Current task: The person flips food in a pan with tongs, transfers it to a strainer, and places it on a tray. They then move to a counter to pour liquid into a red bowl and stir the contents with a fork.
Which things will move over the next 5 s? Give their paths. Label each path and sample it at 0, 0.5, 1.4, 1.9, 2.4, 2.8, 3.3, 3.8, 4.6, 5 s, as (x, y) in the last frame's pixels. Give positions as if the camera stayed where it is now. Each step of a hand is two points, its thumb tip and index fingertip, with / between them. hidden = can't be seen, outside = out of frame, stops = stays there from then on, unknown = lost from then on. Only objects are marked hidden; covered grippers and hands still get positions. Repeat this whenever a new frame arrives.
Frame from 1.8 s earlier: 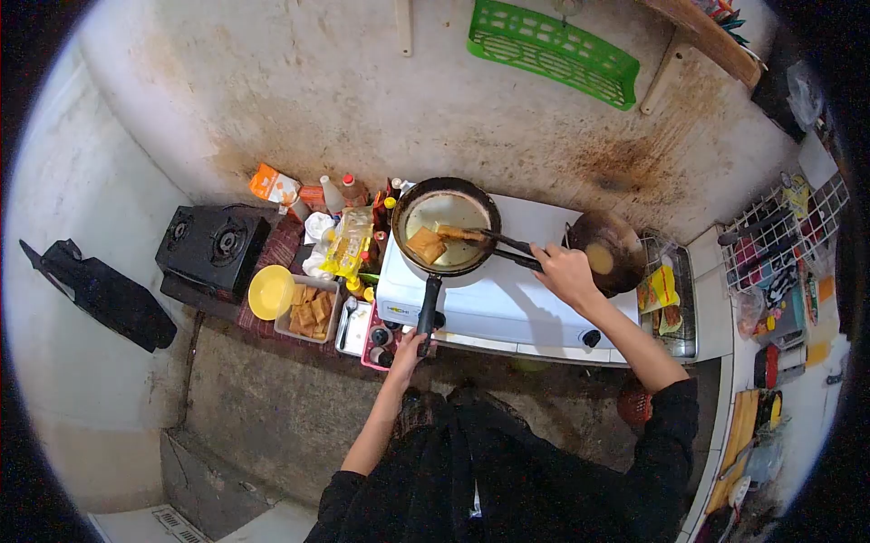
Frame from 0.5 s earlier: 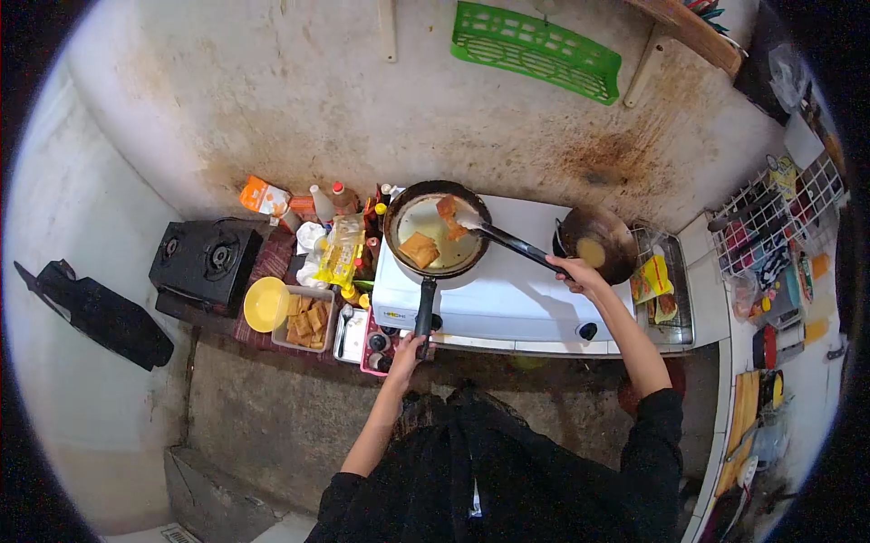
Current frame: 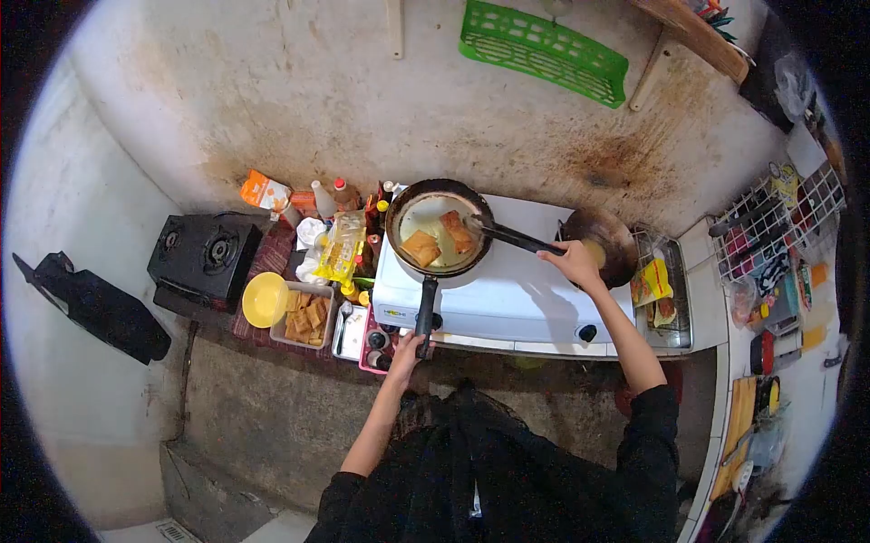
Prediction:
black and steel tongs: (517, 238) (503, 246) (505, 255) (504, 254) (503, 259) (512, 253) (507, 249) (506, 252) (496, 236) (513, 224)
folded browned piece of fried food: (458, 232) (455, 231) (453, 241) (451, 241) (451, 241) (455, 240) (452, 240) (452, 240) (441, 241) (465, 223)
left hand: (422, 336)/(428, 332) (423, 335)/(428, 331) (423, 333)/(428, 329) (420, 332)/(428, 329) (418, 329)/(421, 328) (426, 332)/(426, 328) (405, 338)/(410, 335) (421, 342)/(417, 329) stops
right hand: (541, 256)/(554, 248) (529, 266)/(541, 249) (535, 276)/(545, 260) (532, 275)/(543, 258) (530, 279)/(542, 261) (534, 276)/(547, 265) (535, 265)/(546, 251) (535, 270)/(546, 256) (527, 237)/(552, 247) (537, 239)/(553, 230)

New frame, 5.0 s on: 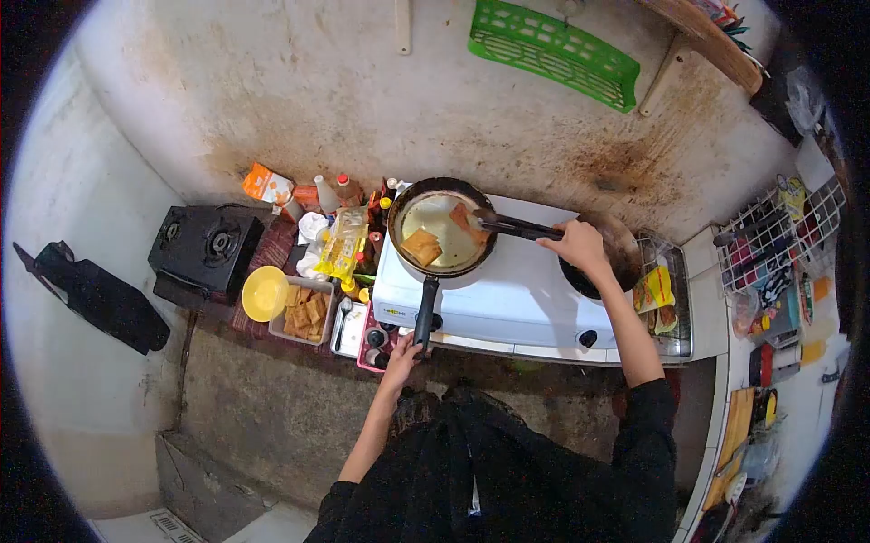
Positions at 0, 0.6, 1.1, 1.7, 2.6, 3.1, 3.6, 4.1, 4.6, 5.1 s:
black and steel tongs: (518, 227) (501, 232) (506, 239) (517, 229) (520, 283) (517, 292) (626, 320) (708, 386) (694, 369) (708, 349)
folded browned piece of fried food: (469, 224) (458, 233) (444, 234) (450, 215) (458, 221) (466, 223) (587, 218) (695, 313) (679, 315) (694, 302)
left hand: (419, 345)/(418, 333) (421, 345)/(421, 334) (420, 346)/(418, 335) (419, 345)/(417, 334) (420, 344)/(416, 328) (405, 340)/(404, 330) (446, 392)/(450, 390) (572, 425)/(573, 423) (656, 352)/(652, 337) (661, 328)/(655, 327)
right hand: (541, 243)/(558, 235) (536, 242)/(556, 252) (536, 236)/(555, 246) (556, 232)/(556, 253) (552, 312)/(544, 326) (542, 329)/(532, 341) (641, 372)/(627, 380) (708, 417)/(698, 425) (695, 394)/(686, 404) (713, 371)/(703, 380)

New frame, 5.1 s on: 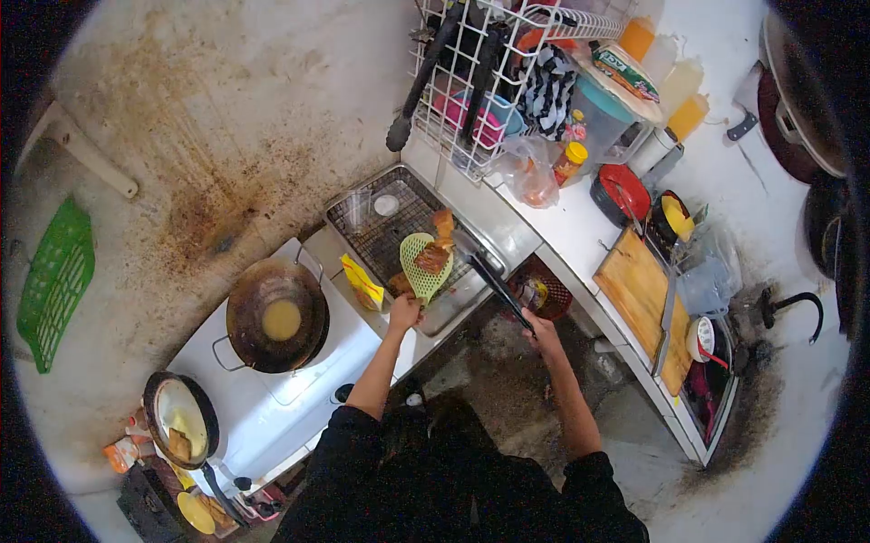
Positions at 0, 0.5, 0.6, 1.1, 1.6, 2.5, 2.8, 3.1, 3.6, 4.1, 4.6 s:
black and steel tongs: (495, 284) (496, 264) (491, 269) (529, 340) (459, 442) outside outside outside (232, 536) (225, 537) outside
light green plastic strainer: (426, 265) (420, 273) (423, 284) (422, 343) (388, 452) outside outside outside outside outside outside
folded browned piece of fried food: (443, 225) (441, 225) (438, 238) (440, 250) stops
dark brown square piece of fried food: (431, 258) (428, 265) (433, 274) (430, 337) (398, 475) outside outside outside outside outside outside
left hand: (421, 300)/(418, 299) (420, 315)/(417, 312) (424, 328)/(424, 327) (432, 388)/(433, 386) (418, 483)/(412, 477) outside outside outside outside outside outside
right hand: (526, 307)/(522, 325) (526, 286)/(530, 306) (519, 288)/(522, 299) (580, 353)/(578, 364) (518, 425)/(552, 413) outside outside outside (245, 540)/(252, 533) (234, 541)/(241, 532) outside

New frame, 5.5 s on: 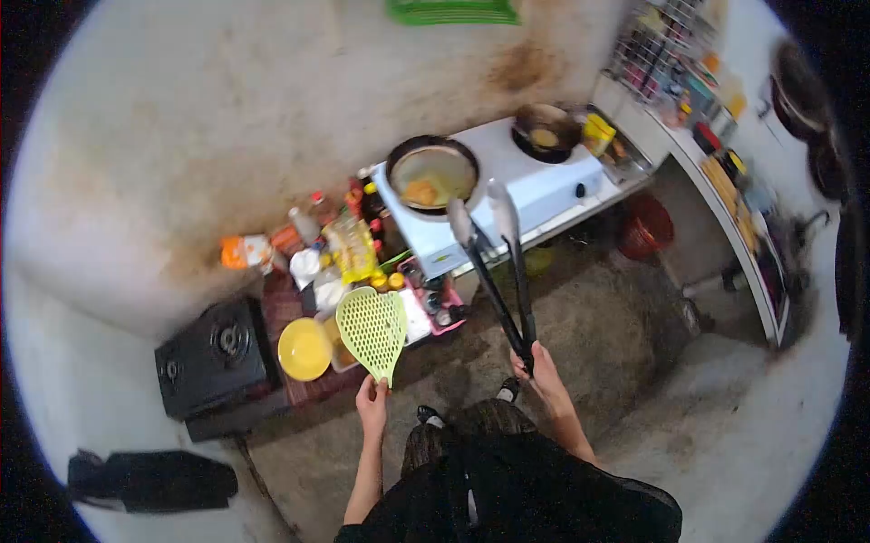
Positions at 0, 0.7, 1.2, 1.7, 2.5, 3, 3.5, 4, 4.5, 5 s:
black and steel tongs: (504, 278) (696, 277) (688, 202) (650, 145) (655, 147) (653, 149) (664, 137) (588, 144) (489, 164) (480, 153)
light green plastic strainer: (372, 329) (623, 252) (619, 195) (624, 161) (621, 157) stops
left hand: (382, 378)/(384, 374) (626, 284)/(624, 285) (624, 214)/(623, 216) (634, 174)/(630, 176) (629, 166)/(626, 170) (634, 161)/(630, 165) (645, 192)/(642, 188) (561, 265)/(549, 267) (488, 269)/(473, 270) (493, 271)/(482, 269)
right hand: (537, 339)/(507, 337) (698, 321)/(694, 315) (701, 228)/(691, 234) (664, 154)/(667, 169) (667, 153)/(667, 166) (671, 158)/(671, 167) (680, 152)/(679, 153) (618, 159)/(609, 143) (522, 168)/(508, 146) (514, 154)/(506, 142)

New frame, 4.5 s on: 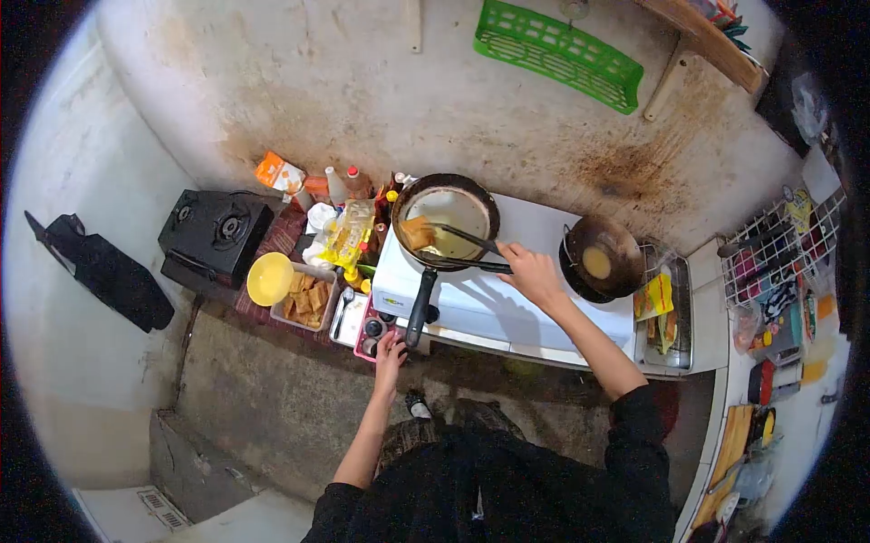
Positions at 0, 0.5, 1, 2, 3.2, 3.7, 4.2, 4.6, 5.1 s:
black and steel tongs: (466, 250) (472, 233) (516, 234) (499, 262) (485, 261) (489, 256) (490, 255) (485, 260) (484, 261)
golden square piece of fried food: (417, 232) (419, 220) (445, 224) (448, 233) stops
left hand: (397, 342)/(392, 333) (399, 348)/(399, 338) (391, 343)/(394, 334) (412, 338)/(409, 324) stops
right hand: (502, 278)/(503, 245) (504, 258)/(513, 240) (548, 254)/(553, 252) (522, 287)/(533, 274) (506, 288)/(518, 274) (509, 284)/(519, 270) (509, 282)/(519, 267) (503, 287)/(516, 273) (504, 290)/(516, 275)

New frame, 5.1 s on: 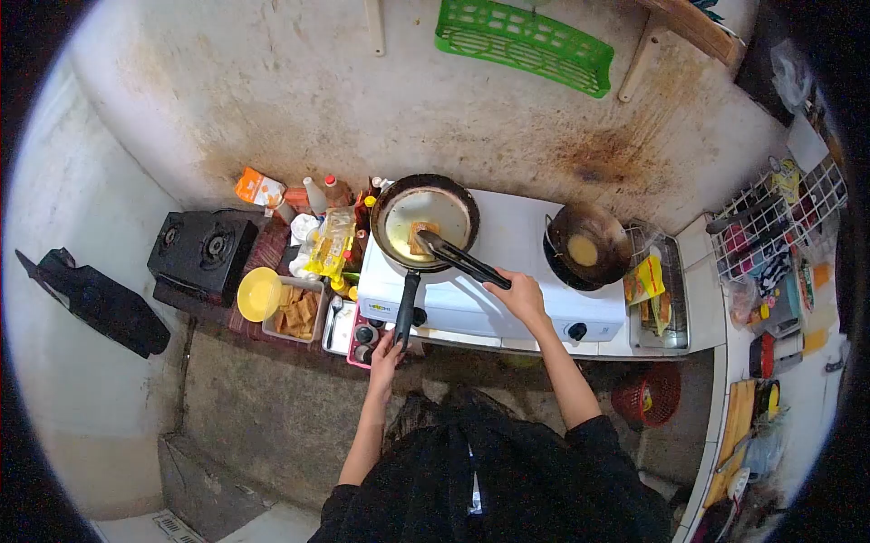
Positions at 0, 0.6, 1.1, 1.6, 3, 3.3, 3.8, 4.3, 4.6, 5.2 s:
black and steel tongs: (464, 261) (469, 256) (466, 248) (465, 251) (509, 283) (529, 311) (599, 290) (605, 277) (606, 279) (618, 291)
right hand: (486, 287)/(498, 272) (491, 282)/(501, 265) (488, 275)/(498, 257) (486, 278)/(496, 259) (530, 327)/(516, 334) (527, 358)/(548, 344) (581, 329)/(613, 325) (595, 309)/(622, 302) (597, 308)/(622, 295) (621, 321)/(637, 304)

